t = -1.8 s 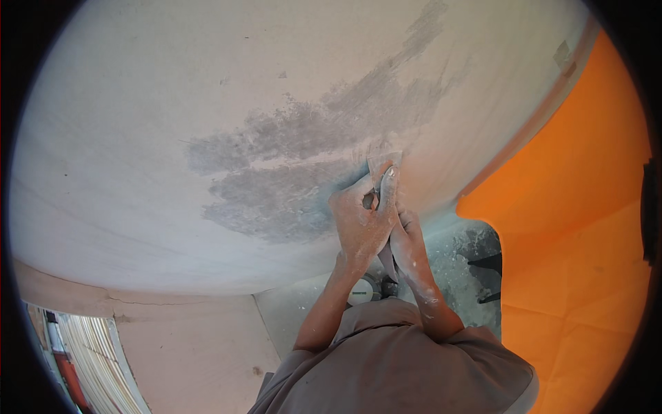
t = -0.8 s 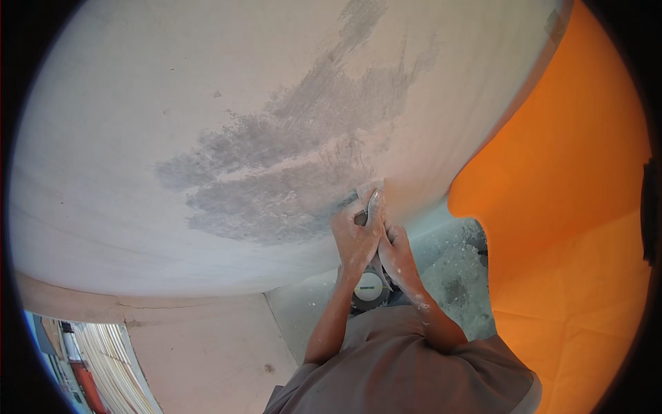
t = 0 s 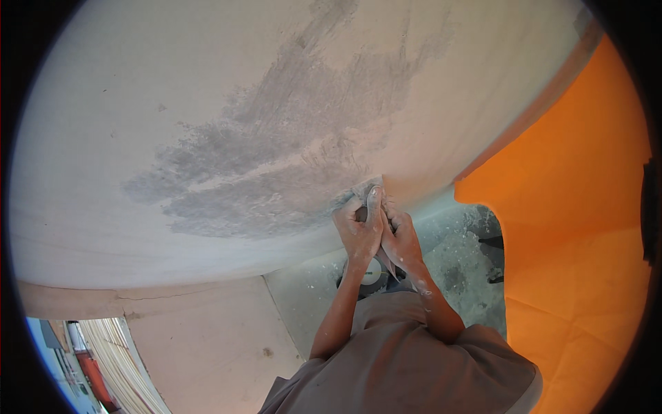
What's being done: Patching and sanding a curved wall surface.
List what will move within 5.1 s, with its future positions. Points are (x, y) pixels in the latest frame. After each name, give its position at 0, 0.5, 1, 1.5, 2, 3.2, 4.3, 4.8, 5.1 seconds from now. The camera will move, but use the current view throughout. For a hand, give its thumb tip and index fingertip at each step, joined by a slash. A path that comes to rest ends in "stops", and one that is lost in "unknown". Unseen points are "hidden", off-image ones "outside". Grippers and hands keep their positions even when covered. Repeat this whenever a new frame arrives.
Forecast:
folded strip of sandpaper: (368, 194) (366, 202) (366, 201) (373, 204) (375, 204) (367, 203) stops
right hand: (376, 213)/(375, 221) (371, 222)/(367, 242) (368, 227)/(355, 233) (379, 221)/(376, 230) (381, 225)/(378, 235) (368, 225)/(360, 232) (361, 226)/(349, 233) (374, 221)/(370, 231) (370, 225)/(358, 227)

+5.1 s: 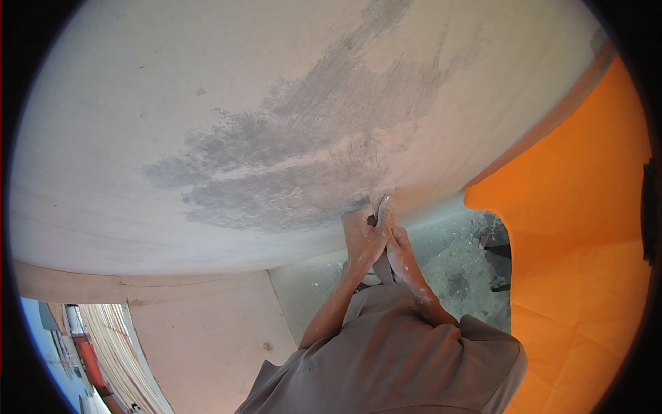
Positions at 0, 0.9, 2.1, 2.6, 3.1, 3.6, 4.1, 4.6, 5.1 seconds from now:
left hand: (387, 200)/(383, 213) (388, 200)/(384, 214) (389, 199)/(382, 211) (388, 200)/(380, 209) (395, 195)/(398, 204) (394, 197)/(391, 212) (393, 195)/(389, 211) (393, 195)/(384, 208) (393, 193)/(383, 206)
right hand: (380, 226)/(368, 227) (382, 226)/(369, 233) (379, 225)/(364, 230) (379, 226)/(366, 230) (388, 218)/(376, 221) (387, 222)/(374, 223) (384, 220)/(372, 218) (378, 217)/(363, 220) (368, 212)/(355, 218)

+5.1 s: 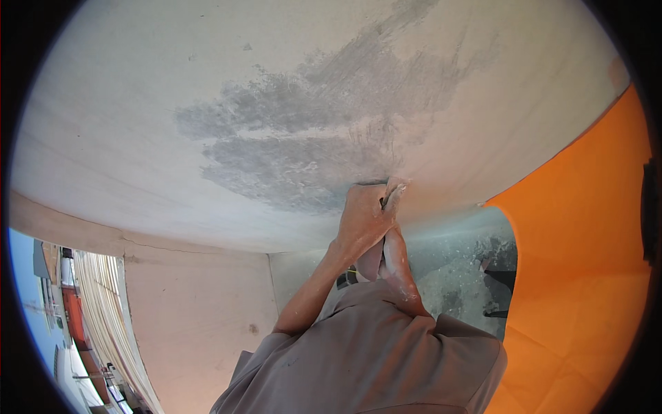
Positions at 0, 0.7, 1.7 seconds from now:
folded strip of sandpaper: (390, 195) (392, 198) (352, 212)
left hand: (403, 190)/(392, 202) (402, 196)/(396, 208) (364, 206)/(368, 214)
right hand: (375, 207)/(362, 211) (394, 211)/(379, 216) (391, 267)/(392, 220)

